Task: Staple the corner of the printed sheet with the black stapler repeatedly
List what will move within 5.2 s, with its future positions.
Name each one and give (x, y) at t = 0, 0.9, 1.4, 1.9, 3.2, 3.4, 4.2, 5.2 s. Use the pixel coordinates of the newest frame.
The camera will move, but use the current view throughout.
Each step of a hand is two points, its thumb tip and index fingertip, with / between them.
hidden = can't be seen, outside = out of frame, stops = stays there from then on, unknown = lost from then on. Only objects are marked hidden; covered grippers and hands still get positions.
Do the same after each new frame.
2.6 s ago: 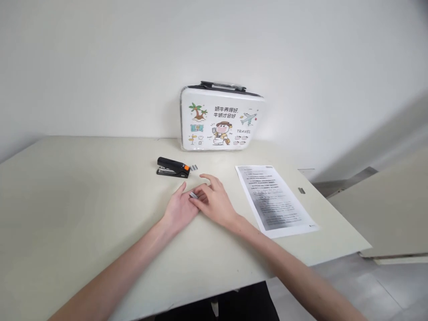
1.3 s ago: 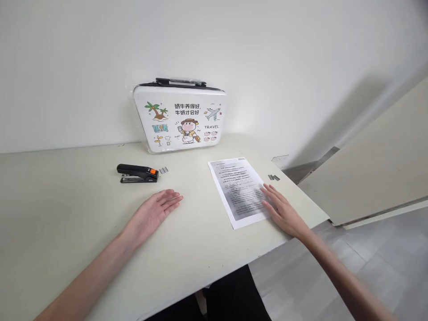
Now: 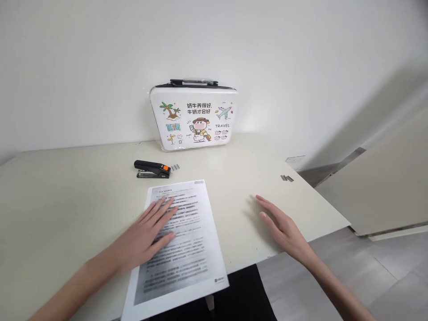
black stapler with orange button: (152, 169) (161, 169) (237, 204) stops
printed paper sheet: (176, 239) (141, 235) stops
strip of staples: (173, 168) (173, 168) (173, 168) (173, 168) (170, 169) (168, 164) (203, 194) (207, 200)
left hand: (173, 238)/(179, 212) (163, 174)/(159, 169) (238, 209)/(235, 204) (222, 212)/(219, 208) (174, 170)/(170, 168) (173, 166)/(170, 165) (208, 196)/(210, 191) (210, 201)/(212, 201)
right hand: (262, 215)/(255, 201) (262, 216)/(255, 205) (254, 190)/(245, 193) (251, 195)/(241, 198) (242, 208)/(240, 199) stops

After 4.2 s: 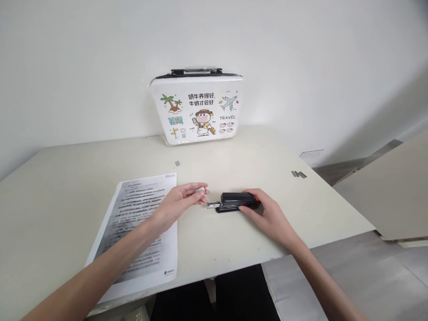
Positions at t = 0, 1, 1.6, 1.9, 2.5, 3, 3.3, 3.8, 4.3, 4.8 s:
printed paper sheet: (138, 232) (138, 232) (138, 232) (138, 232) (138, 232) (138, 232) (136, 232) (166, 260) (183, 261) (185, 261)
strip of staples: (203, 190) (209, 195) (213, 202) (215, 202) hidden hidden hidden hidden hidden hidden
left hand: (206, 192)/(209, 187) (208, 197)/(211, 197) (214, 205)/(212, 202) (217, 205)/(213, 203) (223, 215)/(221, 211) (205, 198)/(203, 191) (155, 175)/(151, 175) (188, 193)/(182, 195) (191, 199)/(192, 198) (208, 237)/(216, 215)
right hand: (243, 206)/(242, 196) (245, 205)/(242, 195) (245, 204)/(243, 194) (245, 205)/(243, 195) (246, 206)/(242, 196) (245, 207)/(243, 198) (245, 208)/(243, 199) (243, 209)/(241, 200) (242, 208)/(243, 200) (236, 190)/(233, 192)

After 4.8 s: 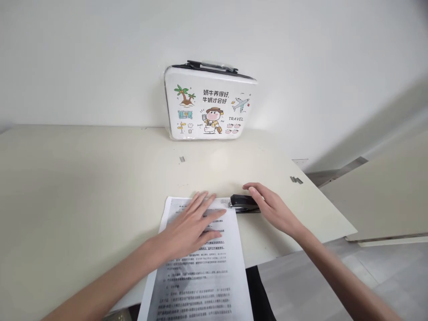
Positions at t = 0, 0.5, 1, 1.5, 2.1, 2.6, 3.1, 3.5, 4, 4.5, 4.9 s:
black stapler with orange button: (247, 203) (239, 203) (238, 203) (236, 204) (234, 202) (232, 203) (230, 202) (261, 205) (273, 204) (277, 201) (289, 195)
printed paper sheet: (199, 259) (204, 261) (205, 262) (205, 263) (204, 264) (205, 261) (206, 253) (203, 245) (199, 229) (205, 228) (244, 197)
left hand: (220, 234)/(227, 213) (228, 242)/(232, 217) unknown
right hand: (251, 188)/(243, 191) (232, 179)/(227, 185) (231, 179)/(226, 181) (230, 180)/(225, 183) (231, 182)/(225, 183) (230, 184)/(224, 183) (231, 184)/(225, 187) (271, 186)/(262, 202) (275, 208)/(273, 199) (278, 207)/(276, 199) (291, 200)/(288, 193)

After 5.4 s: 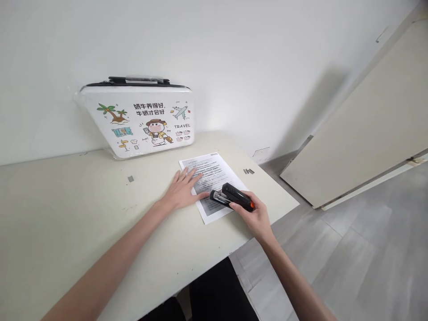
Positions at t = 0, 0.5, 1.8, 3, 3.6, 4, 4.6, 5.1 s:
black stapler with orange button: (233, 198) (230, 201) (153, 216) (154, 218) (146, 221) (143, 223) (156, 211) (144, 196)
strip of staples: hidden hidden hidden hidden hidden (127, 219) (121, 221) (114, 223)
left hand: (209, 193)/(202, 174) (188, 205)/(189, 189) (119, 201)/(127, 206) (107, 198)/(124, 204) (123, 210)/(137, 202) (123, 210)/(137, 202) (134, 215)/(141, 196) (120, 214)/(122, 210)
right hand: (231, 203)/(234, 195) (227, 207)/(231, 200) (153, 216)/(155, 208) (156, 224)/(160, 214) (153, 223)/(147, 230) (149, 228)/(142, 234) (179, 213)/(157, 217) (145, 200)/(149, 194)

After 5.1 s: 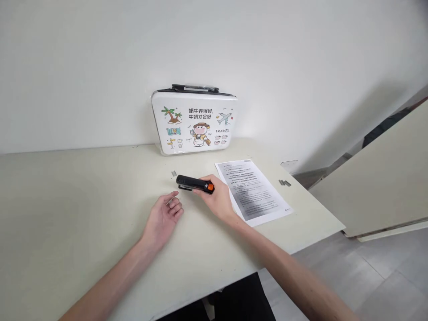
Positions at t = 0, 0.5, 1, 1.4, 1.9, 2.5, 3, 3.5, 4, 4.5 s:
black stapler with orange button: (195, 185) (161, 179) (155, 175) (155, 175) (155, 175) (155, 175) (155, 175) (155, 175) (156, 177) (234, 204)
printed paper sheet: (250, 190) (250, 190) (250, 190) (250, 190) (250, 190) (253, 199) (216, 244) (165, 248) stops
strip of staples: (171, 203) (169, 207) (184, 204) (196, 202) (292, 187) (294, 190) stops
left hand: (175, 196)/(177, 194) (174, 195)/(173, 198) (166, 193)/(175, 186) (181, 191)/(195, 188) (213, 215)/(214, 215) (233, 225)/(238, 210) (216, 230)/(220, 204) (159, 226)/(167, 202) (157, 179)/(150, 177) (231, 205)/(225, 204)
right hand: (196, 188)/(198, 183) (161, 185)/(167, 177) (166, 198)/(167, 185) (194, 207)/(195, 197) (292, 188)/(291, 185) (298, 206)/(295, 200) (295, 210)/(290, 205) (291, 212)/(286, 207) (251, 223)/(244, 216) (241, 209)/(236, 196)

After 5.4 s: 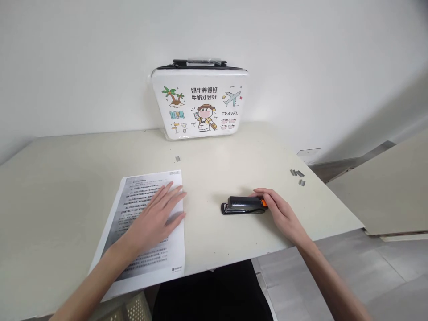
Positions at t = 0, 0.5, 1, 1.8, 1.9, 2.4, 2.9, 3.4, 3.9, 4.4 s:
printed paper sheet: (142, 227) (142, 227) (142, 227) (142, 227) (142, 227) (142, 227) (142, 227) (142, 227) (142, 227) (151, 255)
strip of staples: (177, 159) (177, 159) (176, 162) (203, 183) (208, 195) (220, 205) hidden hidden hidden hidden
left hand: (185, 214)/(189, 195) (232, 208)/(228, 206) (184, 170)/(181, 164) (203, 183)/(208, 180) (210, 196)/(215, 192) (218, 208)/(221, 205) (215, 211)/(216, 206) (230, 210)/(224, 210) (222, 204)/(219, 198) (174, 184)/(169, 184)
right hand: (266, 195)/(255, 192) (257, 203)/(252, 193) (252, 209)/(249, 198) (252, 208)/(249, 199) (252, 208)/(249, 198) (252, 208)/(250, 198) (253, 207)/(251, 198) (253, 208)/(250, 201) (253, 209)/(249, 202) (251, 212)/(248, 203)

